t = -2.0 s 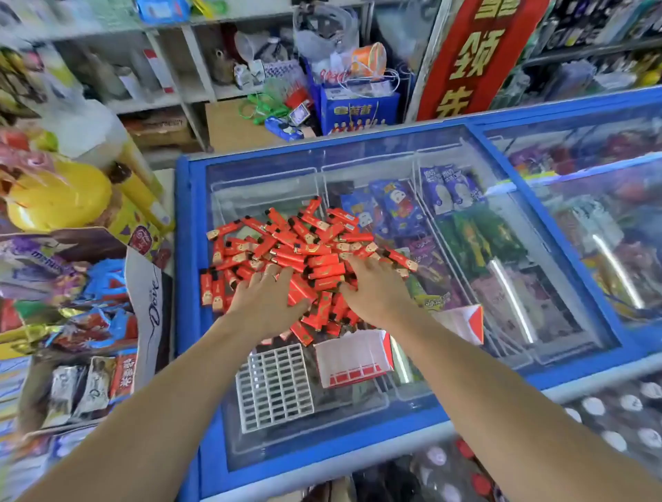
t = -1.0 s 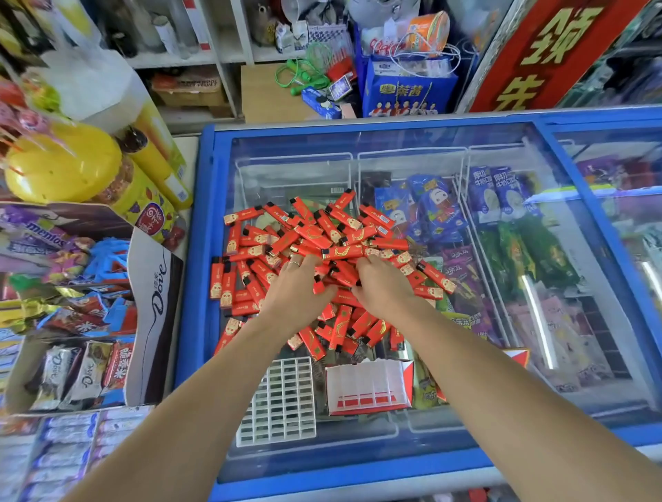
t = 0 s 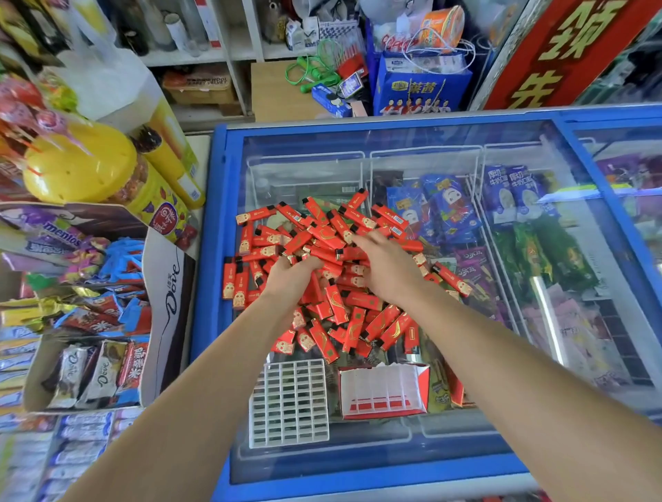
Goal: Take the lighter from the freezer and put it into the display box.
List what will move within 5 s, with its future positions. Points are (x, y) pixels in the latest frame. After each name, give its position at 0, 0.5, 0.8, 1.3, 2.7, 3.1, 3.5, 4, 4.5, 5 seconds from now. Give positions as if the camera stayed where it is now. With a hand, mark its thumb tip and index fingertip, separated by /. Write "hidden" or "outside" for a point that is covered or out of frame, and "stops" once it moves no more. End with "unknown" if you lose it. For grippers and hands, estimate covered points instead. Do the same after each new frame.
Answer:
red and white display box: (456, 389) (456, 389) (456, 389) (456, 389) (456, 389) (498, 382) (498, 381) (502, 378) (498, 383) (501, 387)
bunch of red lighters: hidden hidden hidden (298, 264) (467, 368) (451, 351) (455, 350) (453, 347) (455, 349) (462, 353)
bunch of red lighters: hidden hidden hidden (346, 271) (553, 368) (496, 377) (495, 374) (487, 385) (528, 363) (513, 374)
left hand: (321, 266)/(308, 262) (314, 260)/(307, 260) (311, 260)/(301, 270) (311, 257)/(294, 256) (484, 361)/(477, 374) (477, 358)/(454, 358) (476, 355)/(460, 355) (476, 355)/(457, 352) (473, 358)/(463, 344) (471, 359)/(472, 353)
right hand: (370, 272)/(354, 235) (362, 247)/(364, 249) (328, 268)/(332, 254) (346, 272)/(349, 262) (547, 376)/(541, 361) (498, 379)/(484, 369) (498, 384)/(484, 361) (488, 389)/(471, 360) (530, 377)/(523, 383) (507, 380)/(507, 369)

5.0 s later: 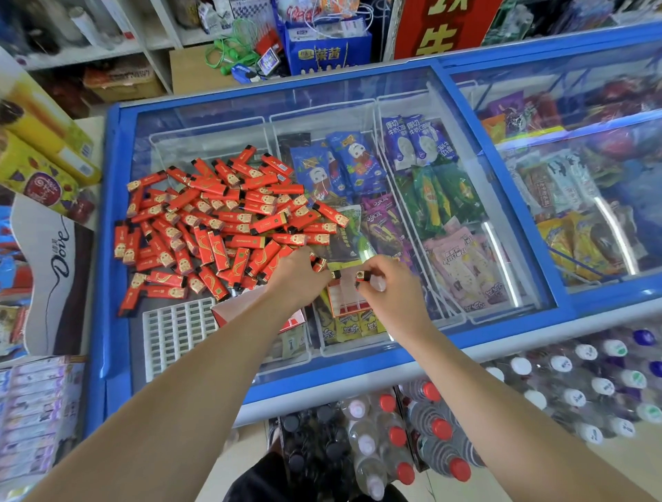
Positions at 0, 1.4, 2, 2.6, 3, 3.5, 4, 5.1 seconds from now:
bunch of red lighters: (318, 265) (314, 259) (319, 260) (325, 264) (322, 265) (320, 265) (339, 275) (352, 267)
bunch of red lighters: (364, 276) (346, 273) hidden hidden hidden hidden hidden hidden
red lighter: hidden hidden (358, 264) (377, 275) (361, 273) (358, 270) hidden hidden
left hand: (328, 270)/(324, 263) (329, 258)/(320, 260) (347, 244)/(340, 252) (341, 266)/(329, 259) (343, 266)/(330, 262) (343, 267)/(329, 266) (341, 218)/(349, 257) (369, 270)/(363, 277)
right hand: (361, 283)/(358, 273) (364, 275)/(355, 261) (352, 281)/(357, 275) (386, 275)/(374, 267) (377, 287)/(370, 273) (374, 289)/(365, 270) (358, 276)/(351, 259) (395, 268)/(391, 261)

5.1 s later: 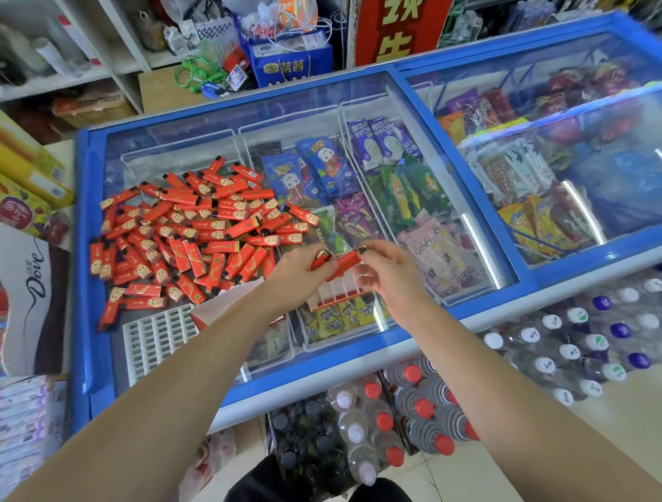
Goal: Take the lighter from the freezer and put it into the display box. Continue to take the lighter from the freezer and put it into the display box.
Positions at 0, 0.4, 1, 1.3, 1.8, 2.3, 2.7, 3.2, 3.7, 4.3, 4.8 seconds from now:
red and white display box: (339, 286) (338, 281) (333, 281) (333, 282) (337, 283) (340, 283) (337, 283) (337, 281) (330, 275) stops
red lighter: hidden hidden hidden hidden (334, 248) (363, 256) (359, 259) (356, 258) hidden hidden hidden
left hand: (336, 259)/(332, 267) (308, 264)/(315, 256) (309, 262)/(313, 257) (314, 262)/(309, 252) (338, 251)/(341, 246) (320, 266)/(327, 245) (297, 269)/(309, 257) (296, 268)/(308, 257) (246, 250)/(248, 240) (252, 272)/(237, 254) (243, 269)/(238, 256)
right hand: (360, 256)/(356, 250) (364, 258)/(359, 251) (352, 267)/(348, 256) (357, 272)/(349, 257) (355, 254)/(345, 241) (363, 258)/(364, 250) (364, 262)/(358, 255) (368, 266)/(366, 260) (316, 246)/(308, 240) (270, 252)/(271, 256) (265, 256)/(267, 254)

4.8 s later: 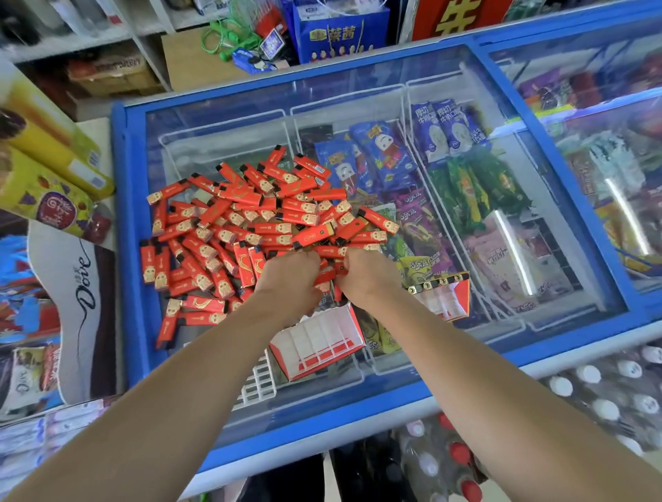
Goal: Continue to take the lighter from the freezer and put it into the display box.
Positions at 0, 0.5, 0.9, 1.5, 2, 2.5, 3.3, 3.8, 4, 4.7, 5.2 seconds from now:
red and white display box: (440, 298) (440, 298) (440, 298) (440, 298) (440, 298) (440, 298) (440, 298) (440, 298) (424, 319) (426, 309) (426, 315)
bunch of red lighters: hidden (233, 254) (239, 267) (234, 259) (246, 265) (223, 266) (314, 239) (382, 272) (384, 277) stops
bunch of red lighters: (338, 269) (316, 262) (282, 286) (282, 258) (267, 267) (267, 268) (371, 241) (456, 290) (438, 303) (415, 313) (452, 304)
left hand: (316, 284)/(310, 268) (247, 265)/(231, 272) (249, 276)/(236, 288) (238, 266)/(227, 264) (252, 277)/(242, 290) (234, 279)/(233, 285) (335, 249)/(326, 258) (404, 296)/(382, 292) (395, 297)/(380, 291) (397, 294)/(375, 287) (397, 297)/(378, 285)
right hand: (344, 272)/(348, 271) (325, 272)/(312, 267) (294, 288)/(274, 277) (289, 271)/(282, 259) (269, 276)/(271, 273) (254, 282)/(277, 268) (364, 250)/(368, 231) (450, 300)/(455, 297) (433, 311)/(429, 302) (413, 313)/(407, 305) (443, 302)/(433, 287)

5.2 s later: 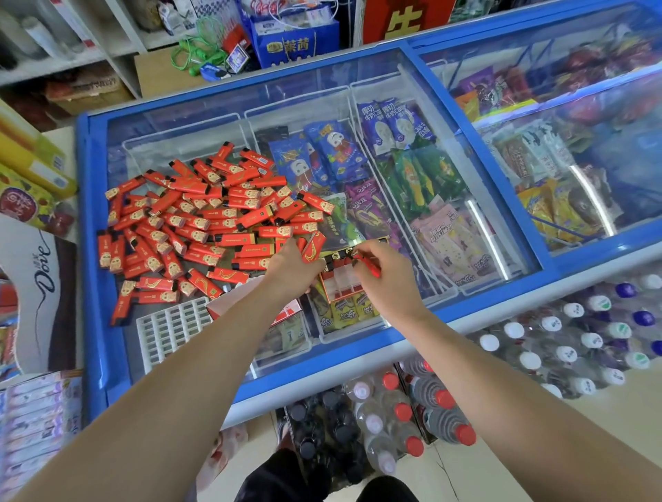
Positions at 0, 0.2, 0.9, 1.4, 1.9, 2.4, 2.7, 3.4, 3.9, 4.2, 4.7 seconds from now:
bunch of red lighters: (311, 246) (312, 246) (313, 246) (313, 246) (315, 245) (326, 245) (331, 245) (324, 230) (324, 231) (314, 239) (318, 243)
bunch of red lighters: (367, 264) (370, 258) (357, 264) (349, 263) (348, 259) hidden hidden hidden hidden hidden hidden
red lighter: hidden hidden hidden hidden hidden (341, 234) (345, 236) (354, 248) (358, 269) (362, 258) (352, 259)
left hand: (322, 262)/(306, 254) (321, 262)/(306, 255) (321, 262)/(304, 252) (320, 262)/(303, 252) (321, 261)/(303, 245) (348, 262)/(336, 248) (359, 258)/(342, 252) (344, 236)/(335, 246) (342, 234)/(337, 241) (328, 242)/(316, 245) (328, 246)/(315, 248)
right hand: (359, 262)/(352, 251) (367, 263)/(364, 250) (356, 266)/(358, 256) (352, 262)/(351, 259) (352, 256)/(356, 263) (338, 238)/(344, 223) (344, 242)/(347, 228) (360, 250)/(364, 242) (361, 268)/(344, 248) (375, 261)/(368, 253) (368, 262)/(360, 255)

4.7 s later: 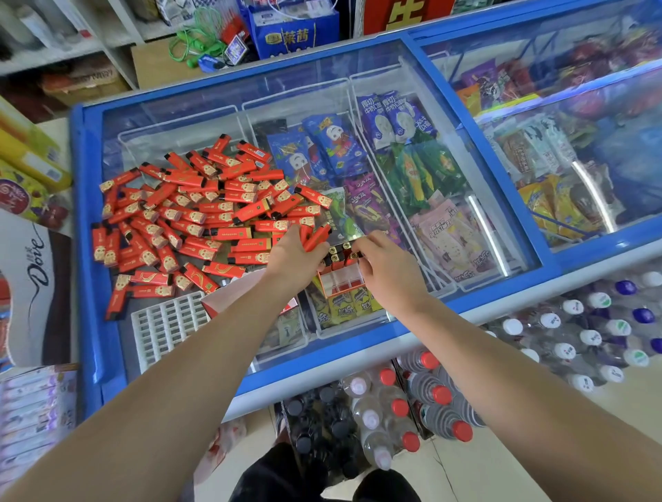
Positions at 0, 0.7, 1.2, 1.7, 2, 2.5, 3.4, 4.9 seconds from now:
red and white display box: (344, 274) (353, 273) (359, 271) (354, 273) (354, 272) (360, 274) stops
bunch of red lighters: (314, 237) (337, 227) (333, 232) (329, 240) (329, 240) (359, 235) (375, 243) (385, 243)
red lighter: hidden (346, 226) (381, 243) (370, 250) (367, 250) hidden hidden hidden
left hand: (325, 241)/(312, 243) (364, 234)/(348, 236) (340, 239)/(336, 237) (331, 253)/(330, 249) (334, 254)/(330, 249) (360, 239)/(359, 233) (372, 226)/(378, 208) (332, 254)/(335, 243)
right hand: (365, 257)/(357, 250) (361, 225)/(356, 222) (386, 239)/(388, 232) (379, 253)/(371, 244) (377, 254)/(367, 241) (387, 237)/(379, 227) (383, 250)/(384, 249) (390, 245)/(380, 235)

